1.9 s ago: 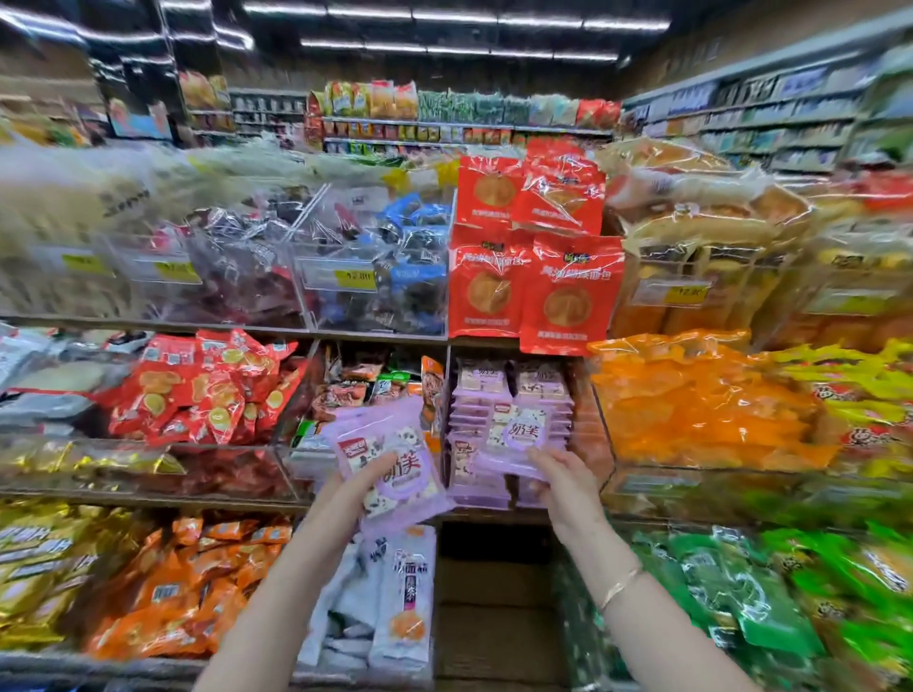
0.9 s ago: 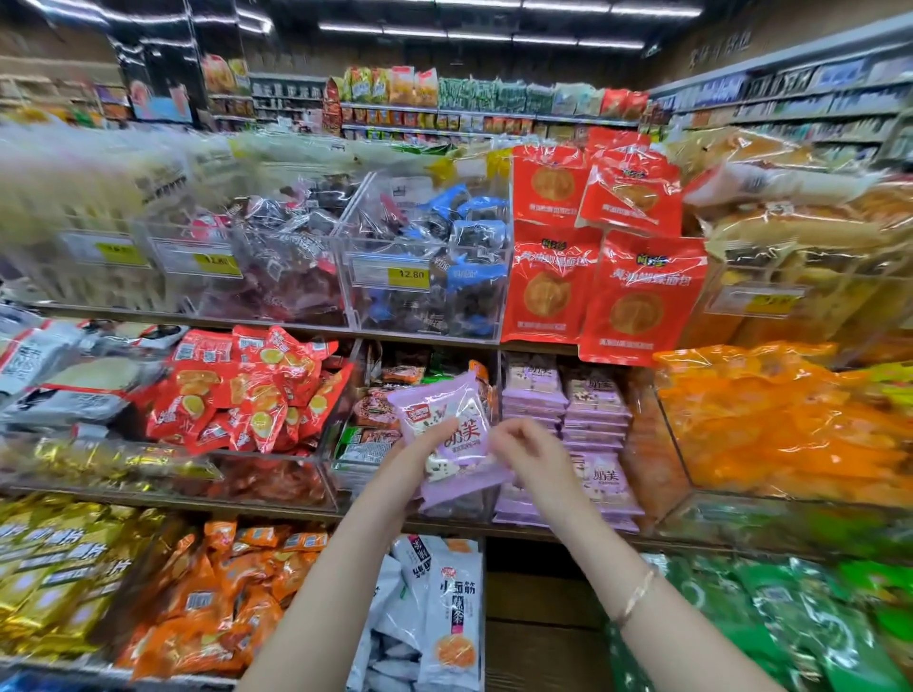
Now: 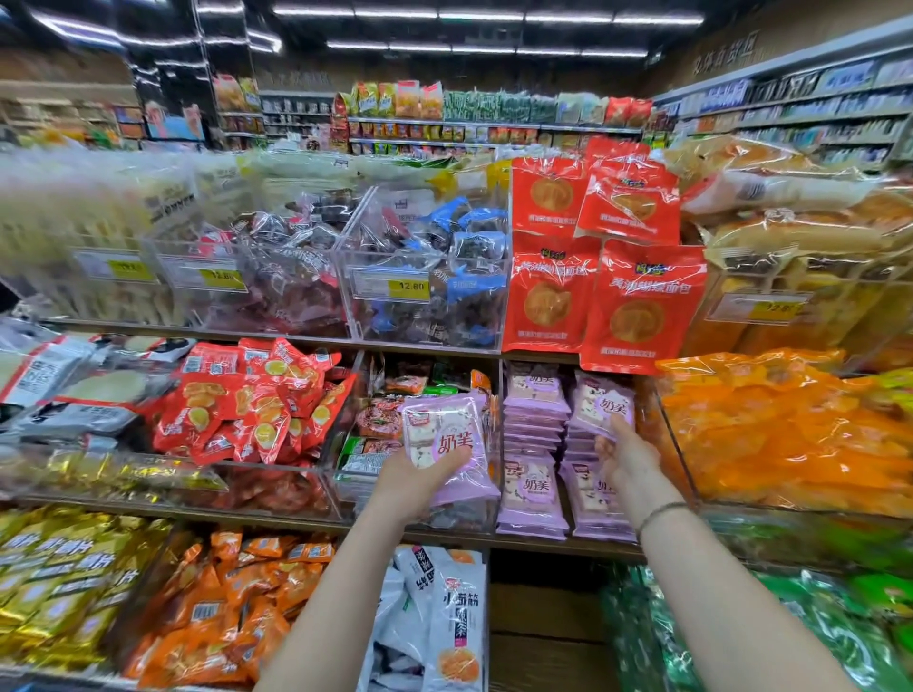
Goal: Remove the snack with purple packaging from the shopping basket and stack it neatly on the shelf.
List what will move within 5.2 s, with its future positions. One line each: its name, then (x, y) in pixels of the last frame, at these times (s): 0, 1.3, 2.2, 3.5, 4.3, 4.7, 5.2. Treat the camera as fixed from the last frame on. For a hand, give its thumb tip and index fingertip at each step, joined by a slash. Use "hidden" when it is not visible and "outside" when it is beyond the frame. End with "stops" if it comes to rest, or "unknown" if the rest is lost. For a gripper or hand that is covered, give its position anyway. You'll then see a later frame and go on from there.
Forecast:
purple snack packet: (447, 444) (497, 446) (599, 391) (604, 385) stops
purple snack packet: hidden (438, 443) (451, 444) (536, 378) stops
left hand: (468, 442)/(424, 449) (429, 415)/(420, 432) (444, 444)/(419, 445) (561, 447)/(540, 406) (508, 483)/(502, 447) (509, 473)/(503, 440) (520, 637)/(503, 600)
right hand: (604, 413)/(601, 421) (532, 438)/(516, 449) (550, 391)/(571, 381) (616, 404)/(611, 406) (539, 405)/(532, 405) (587, 452)/(593, 462) (635, 639)/(626, 645)

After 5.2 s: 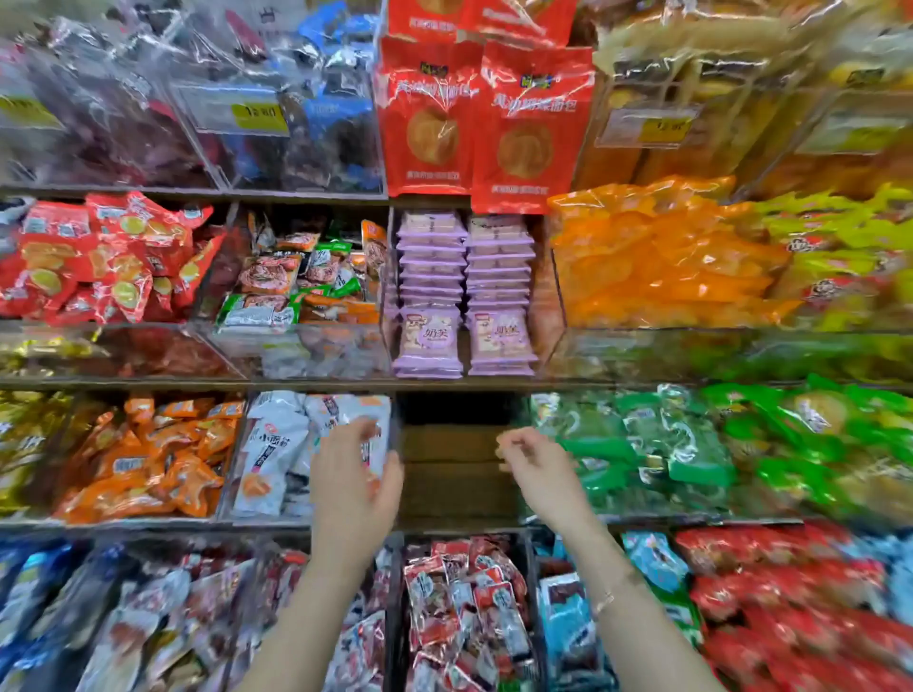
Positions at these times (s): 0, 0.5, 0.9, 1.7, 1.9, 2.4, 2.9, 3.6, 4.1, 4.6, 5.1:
left hand: (389, 448)/(379, 424) outside outside outside outside outside outside outside outside outside outside
right hand: (502, 445)/(492, 450) outside outside outside outside outside outside outside outside outside outside

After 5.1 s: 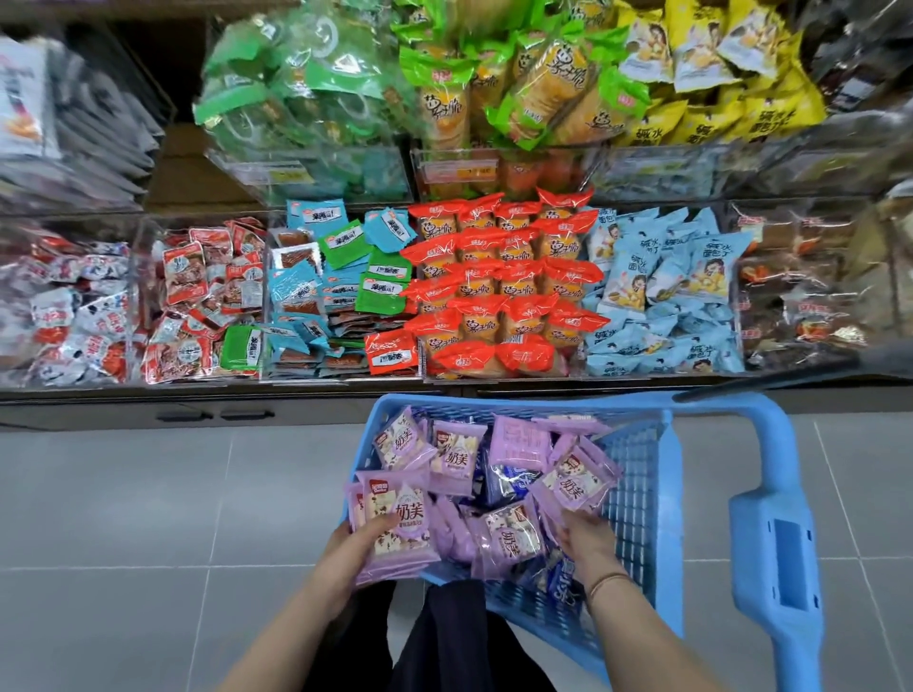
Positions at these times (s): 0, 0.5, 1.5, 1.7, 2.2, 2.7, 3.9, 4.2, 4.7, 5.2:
purple snack packet: (394, 518) (299, 507) outside outside outside outside outside outside outside outside
purple snack packet: (573, 485) (534, 506) (158, 264) (97, 141) outside outside outside outside outside hidden
left hand: (398, 525)/(398, 521) (313, 516)/(315, 510) outside outside outside outside outside outside outside outside
right hand: (557, 512)/(558, 518) (540, 528)/(541, 528) (170, 281)/(167, 290) (111, 159)/(114, 169) outside outside outside outside outside outside

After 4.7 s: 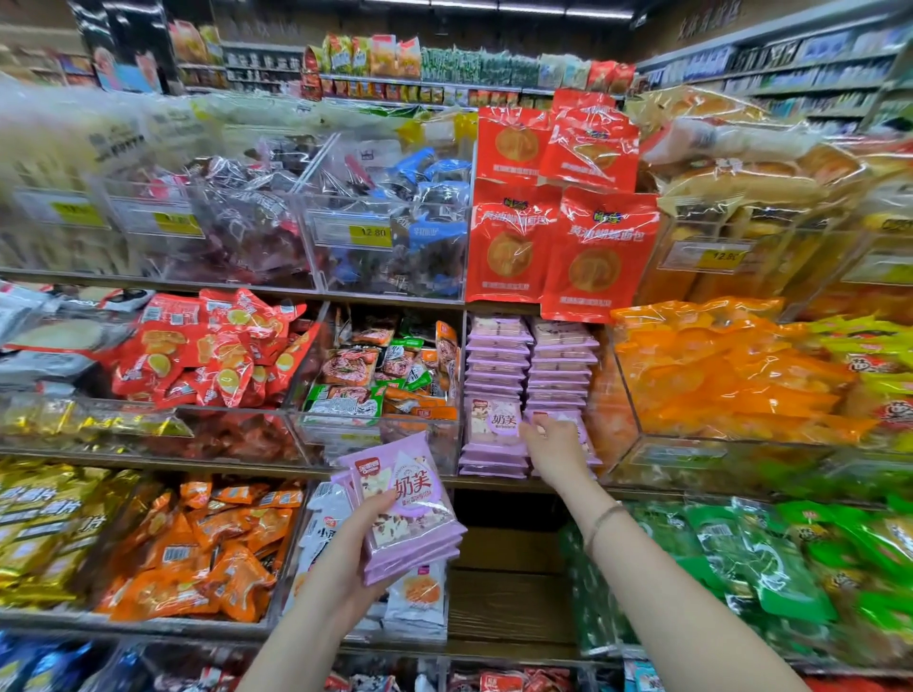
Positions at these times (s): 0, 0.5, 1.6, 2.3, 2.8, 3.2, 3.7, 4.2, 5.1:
purple snack packet: hidden hidden hidden (429, 428) (514, 388) (567, 415) stops
purple snack packet: hidden (437, 481) (464, 481) (492, 407) (497, 410) stops
purple snack packet: (401, 497) (496, 455) (566, 420) (566, 420) hidden hidden hidden hidden hidden
left hand: (401, 499)/(412, 490) (461, 464)/(466, 468) (434, 443)/(478, 458) (409, 397)/(406, 398) (500, 377)/(475, 381) (465, 424)/(449, 429) (464, 420)/(452, 427) (470, 414)/(449, 409) outside
right hand: (524, 421)/(525, 427) (510, 473)/(506, 465) (487, 489)/(486, 482) (513, 406)/(515, 417) (533, 398)/(528, 393) (568, 429)/(575, 424) (551, 490)/(552, 425) (552, 460)/(554, 401) outside

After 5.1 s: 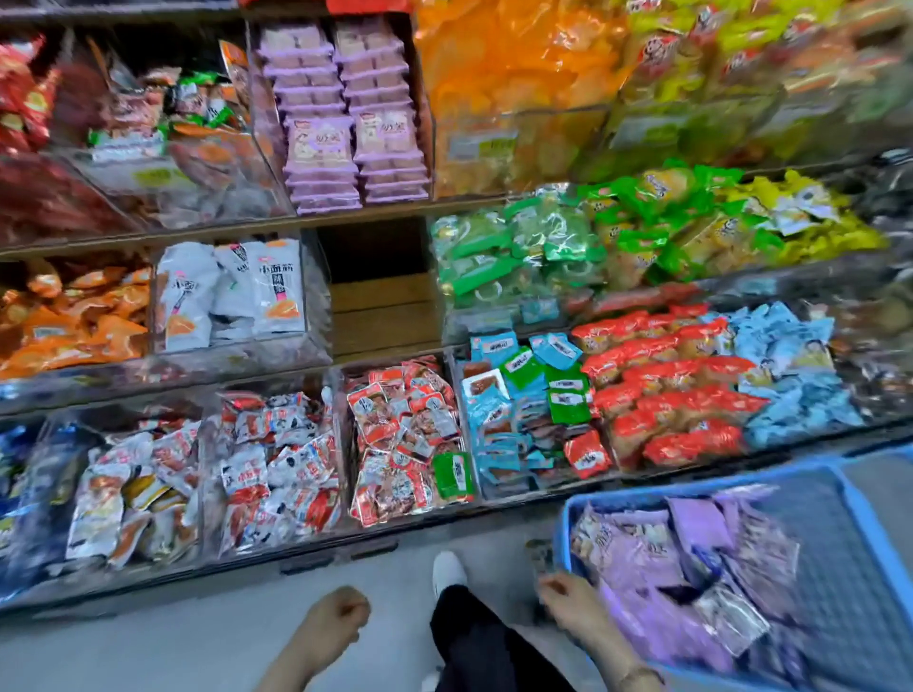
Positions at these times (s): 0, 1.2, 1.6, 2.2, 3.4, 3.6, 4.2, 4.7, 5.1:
purple snack packet: (730, 616) (730, 616) (732, 615) (717, 583) (576, 593) (573, 584) hidden hidden hidden
purple snack packet: hidden hidden hidden hidden (615, 557) (613, 555) (556, 611) (542, 639) hidden
purple snack packet: hidden hidden hidden hidden hidden hidden (626, 609) (616, 588) (626, 586)
left hand: (361, 613)/(363, 622) (621, 671)/(584, 640) (620, 676)/(570, 620) (646, 608)/(611, 587) (567, 569)/(566, 585) (591, 568)/(587, 574) (572, 602)/(557, 603) (524, 621)/(526, 635) (607, 562)/(615, 582)
right hand: (542, 594)/(535, 607) (797, 652)/(819, 666) (734, 634)/(740, 643) (741, 594)/(740, 597) (647, 569)/(639, 568) (640, 569)/(635, 569) (625, 589)/(615, 591) (624, 585)/(614, 574) (666, 624)/(637, 599)

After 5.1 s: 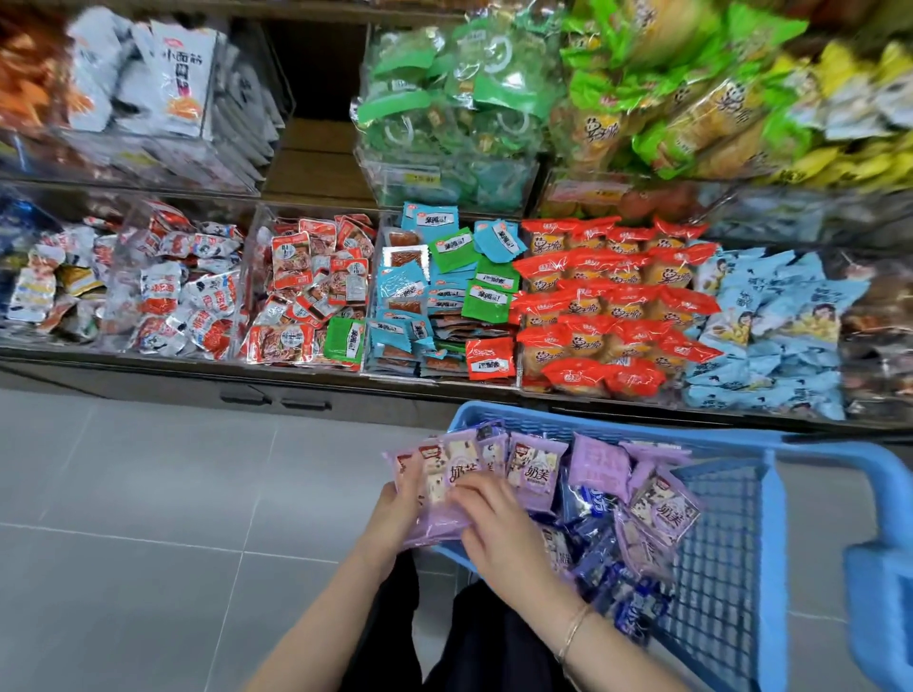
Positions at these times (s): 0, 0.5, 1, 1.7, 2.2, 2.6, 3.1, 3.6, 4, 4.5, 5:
purple snack packet: (444, 479) (413, 498) (363, 517) (144, 390) (28, 294) (39, 98) outside outside outside outside outside
purple snack packet: (534, 469) (536, 461) (535, 463) (457, 386) (329, 298) (277, 96) outside outside outside stops
left hand: (423, 449)/(446, 477) (406, 489)/(413, 497) (353, 508)/(372, 510) (112, 380)/(168, 370) outside/(44, 266) outside/(4, 63) outside outside outside outside outside
right hand: (466, 524)/(447, 493) (526, 477)/(522, 465) (540, 475)/(548, 486) (463, 410)/(459, 410) (331, 319)/(321, 321) (292, 111)/(291, 112) outside outside outside outside outside

